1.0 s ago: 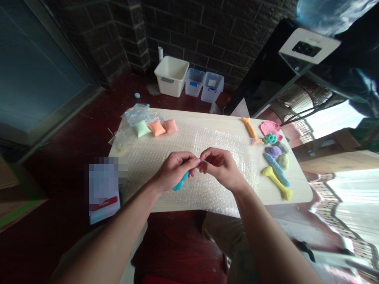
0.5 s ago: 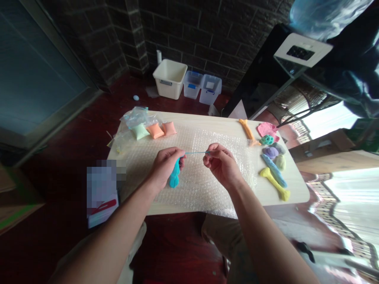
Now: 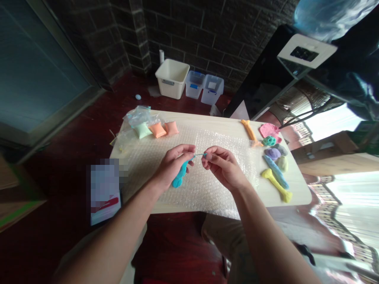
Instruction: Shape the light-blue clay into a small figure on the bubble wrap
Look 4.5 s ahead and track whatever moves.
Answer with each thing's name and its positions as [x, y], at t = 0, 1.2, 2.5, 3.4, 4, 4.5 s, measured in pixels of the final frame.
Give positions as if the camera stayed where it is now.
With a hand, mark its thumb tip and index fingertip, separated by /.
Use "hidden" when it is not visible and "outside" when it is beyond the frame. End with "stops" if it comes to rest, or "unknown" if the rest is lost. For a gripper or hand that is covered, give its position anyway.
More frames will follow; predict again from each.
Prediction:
left hand: [195, 153]/[197, 150] [201, 156]/[199, 158] [192, 153]/[191, 159] [190, 150]/[189, 157] [179, 147]/[180, 152] [184, 148]/[185, 148]
right hand: [207, 155]/[206, 154] [199, 162]/[199, 155] [218, 152]/[219, 154] [200, 162]/[203, 158] [207, 151]/[204, 154] [208, 151]/[203, 154]

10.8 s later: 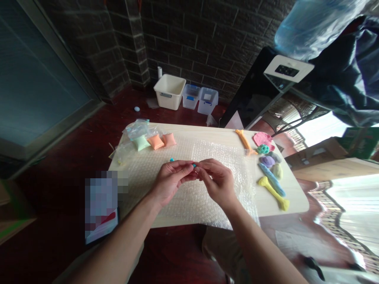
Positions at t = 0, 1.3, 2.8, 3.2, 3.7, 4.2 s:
large light-blue clay lump: [172, 161] [172, 161] [181, 163] [180, 164] [175, 177] [170, 178]
small light-blue clay ball: [194, 166] [195, 169] [206, 162] [202, 165] [197, 168] [192, 170]
left hand: [195, 166]/[195, 164] [193, 165]/[194, 167] [180, 165]/[183, 166] [185, 166]/[185, 168] [182, 158]/[183, 165] [177, 158]/[177, 163]
right hand: [198, 170]/[192, 165] [195, 172]/[192, 168] [205, 158]/[204, 162] [204, 159]/[204, 165] [195, 165]/[195, 165] [195, 172]/[190, 171]

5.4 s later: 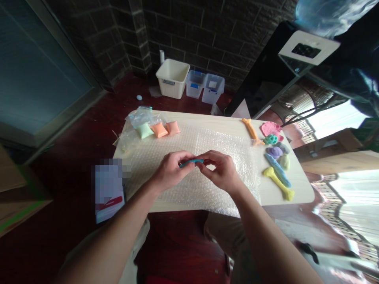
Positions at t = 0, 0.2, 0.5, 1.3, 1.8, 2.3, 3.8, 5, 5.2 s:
large light-blue clay lump: [190, 163] [189, 165] [190, 166] [179, 179] [178, 180] [179, 178] [187, 165] [175, 167] [168, 151]
left hand: [196, 163]/[198, 161] [197, 166]/[196, 163] [199, 167]/[198, 167] [195, 162]/[195, 160] [198, 163]/[196, 163] [197, 161]/[193, 162] [196, 164]/[193, 171] [174, 144]/[175, 141] [174, 143]/[174, 139]
right hand: [199, 165]/[195, 161] [200, 168]/[196, 164] [201, 170]/[198, 168] [197, 167]/[196, 162] [199, 167]/[196, 166] [197, 165]/[193, 163] [199, 169]/[199, 172] [212, 144]/[209, 153] [212, 147]/[213, 154]

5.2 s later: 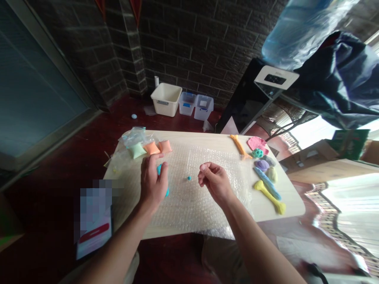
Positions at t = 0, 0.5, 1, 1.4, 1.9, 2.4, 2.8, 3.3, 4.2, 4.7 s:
left hand: [165, 163]/[165, 158] [190, 172]/[190, 173] [186, 175]/[189, 172] [184, 182]/[190, 177] [187, 181]/[193, 175] [186, 179]/[193, 176] [187, 175]/[192, 177] [188, 174]/[188, 174] [189, 173]/[190, 174] [173, 161]/[177, 168]
right hand: [200, 165]/[202, 172] [186, 176]/[187, 171] [191, 173]/[191, 166] [190, 177]/[187, 175] [193, 175]/[191, 176] [191, 175]/[191, 175] [193, 170]/[194, 172] [190, 176]/[187, 174] [192, 177]/[183, 172] [194, 171]/[194, 168]

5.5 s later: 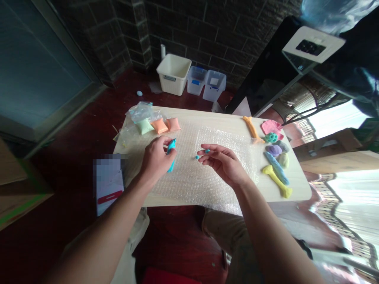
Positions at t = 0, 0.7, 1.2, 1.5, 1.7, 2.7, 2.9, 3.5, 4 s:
large light-blue clay lump: [172, 155] [175, 154] [179, 148] [179, 147] [177, 148] [183, 148] [183, 148] [183, 148] hidden
small light-blue clay ball: [207, 151] [212, 147] [206, 152] [204, 154] [206, 155] [197, 156] [196, 157] [197, 155] [197, 154]
left hand: [173, 149]/[173, 143] [181, 147]/[182, 143] [182, 149]/[183, 145] [182, 150]/[183, 146] [181, 151]/[182, 146] [199, 156]/[200, 152] [199, 159]/[199, 155] [196, 152]/[196, 156] [196, 153]/[198, 152]
right hand: [209, 153]/[202, 148] [214, 148]/[213, 145] [202, 156]/[206, 150] [200, 158]/[201, 153] [203, 155]/[204, 154] [194, 160]/[196, 154] [193, 160]/[191, 158] [195, 159]/[194, 154] [197, 158]/[194, 150]

